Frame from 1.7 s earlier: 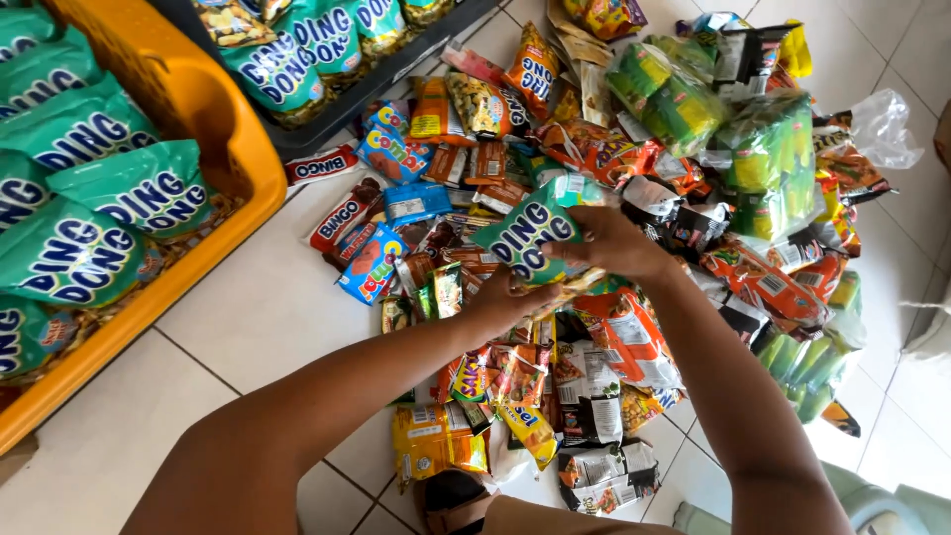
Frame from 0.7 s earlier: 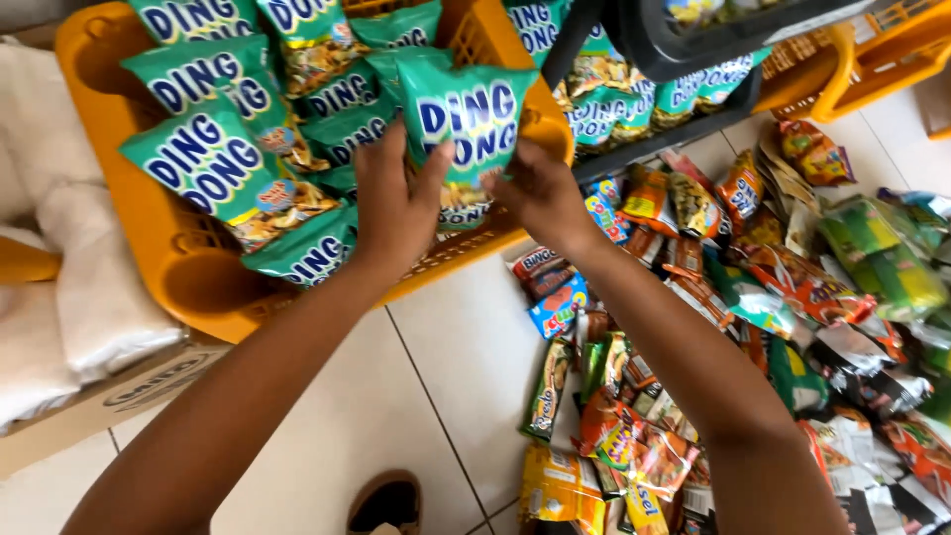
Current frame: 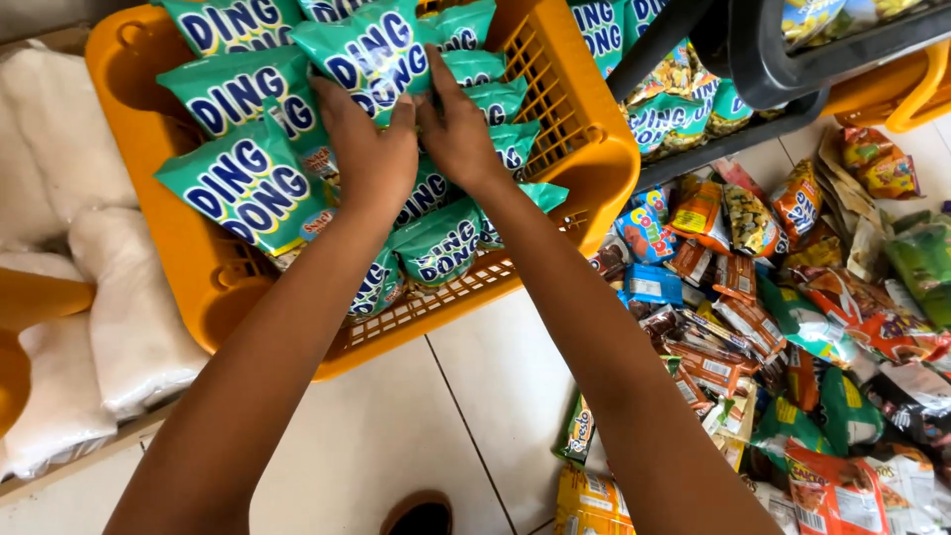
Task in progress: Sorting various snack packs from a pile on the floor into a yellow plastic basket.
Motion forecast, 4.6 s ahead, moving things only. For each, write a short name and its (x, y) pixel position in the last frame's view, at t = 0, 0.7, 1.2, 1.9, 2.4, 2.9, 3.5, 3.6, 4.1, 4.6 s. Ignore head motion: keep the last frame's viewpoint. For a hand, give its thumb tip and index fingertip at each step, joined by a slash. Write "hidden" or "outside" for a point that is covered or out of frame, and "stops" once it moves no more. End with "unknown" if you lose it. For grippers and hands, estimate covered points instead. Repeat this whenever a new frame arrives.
green Ding Dong snack pack: (371, 62) (298, 37) stops
green Ding Dong snack pack: (788, 428) hidden hidden (759, 437) (767, 405) (711, 320) (333, 125) (318, 117) (311, 127) (318, 103)
left hand: (408, 99)/(316, 74) (672, 285)/(654, 237) (736, 453)/(705, 433) (694, 443)/(677, 406) (755, 422)/(733, 370) (702, 326)/(677, 287) (341, 152)/(311, 127) (335, 158)/(303, 142) (310, 157)/(266, 106) (543, 251)/(520, 180)
right hand: (416, 101)/(430, 41) (665, 295)/(656, 255) (692, 439)/(718, 423) (759, 434)/(749, 413) (752, 414)/(728, 386) (687, 350)/(681, 312) (381, 134)/(384, 93) (364, 126)/(369, 87) (349, 152)/(362, 106) (471, 209)/(474, 173)

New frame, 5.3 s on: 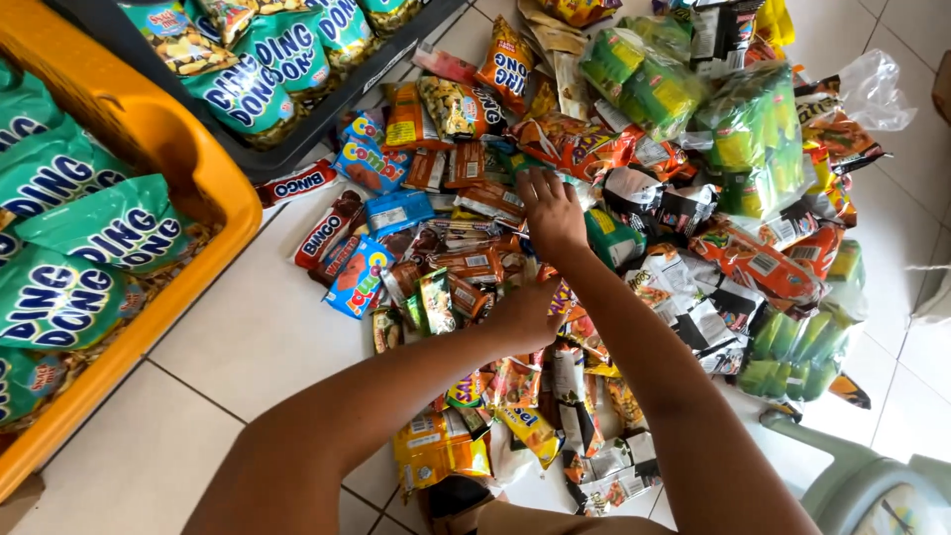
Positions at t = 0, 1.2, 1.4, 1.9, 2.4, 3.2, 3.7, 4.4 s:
green Ding Dong snack pack: (547, 175) (455, 229) (342, 204) outside outside hidden hidden hidden
green Ding Dong snack pack: (614, 238) (614, 238) (614, 238) (614, 238) (614, 238) (614, 238) (614, 238) (596, 204)
red-orange Sakto snack pack: (572, 312) (553, 307) (553, 307) (553, 307) (553, 307) (553, 307) (553, 307) (570, 278)
left hand: (561, 315)/(562, 280) (446, 250)/(436, 233) (335, 254)/(321, 217) outside outside (252, 277)/(193, 212) (528, 356)/(531, 310) (572, 297)/(562, 278)
right hand: (533, 208)/(523, 172) (479, 249)/(466, 217) (376, 231)/(361, 196) outside outside (373, 227)/(355, 191) (550, 311)/(545, 292) (590, 235)/(598, 228)

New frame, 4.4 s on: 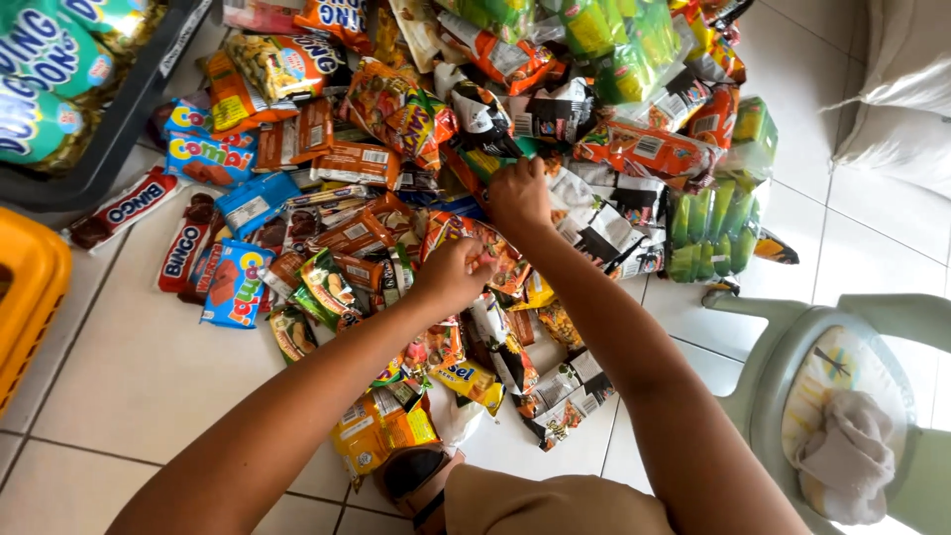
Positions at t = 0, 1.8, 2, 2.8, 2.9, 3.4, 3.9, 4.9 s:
green Ding Dong snack pack: (498, 158) hidden outside hidden hidden hidden hidden hidden
red-orange Sakto snack pack: (478, 253) hidden hidden hidden hidden hidden hidden (496, 261)
left hand: (493, 266)/(480, 247) outside outside unknown
right hand: (501, 191)/(507, 182) outside outside outside outside outside outside outside

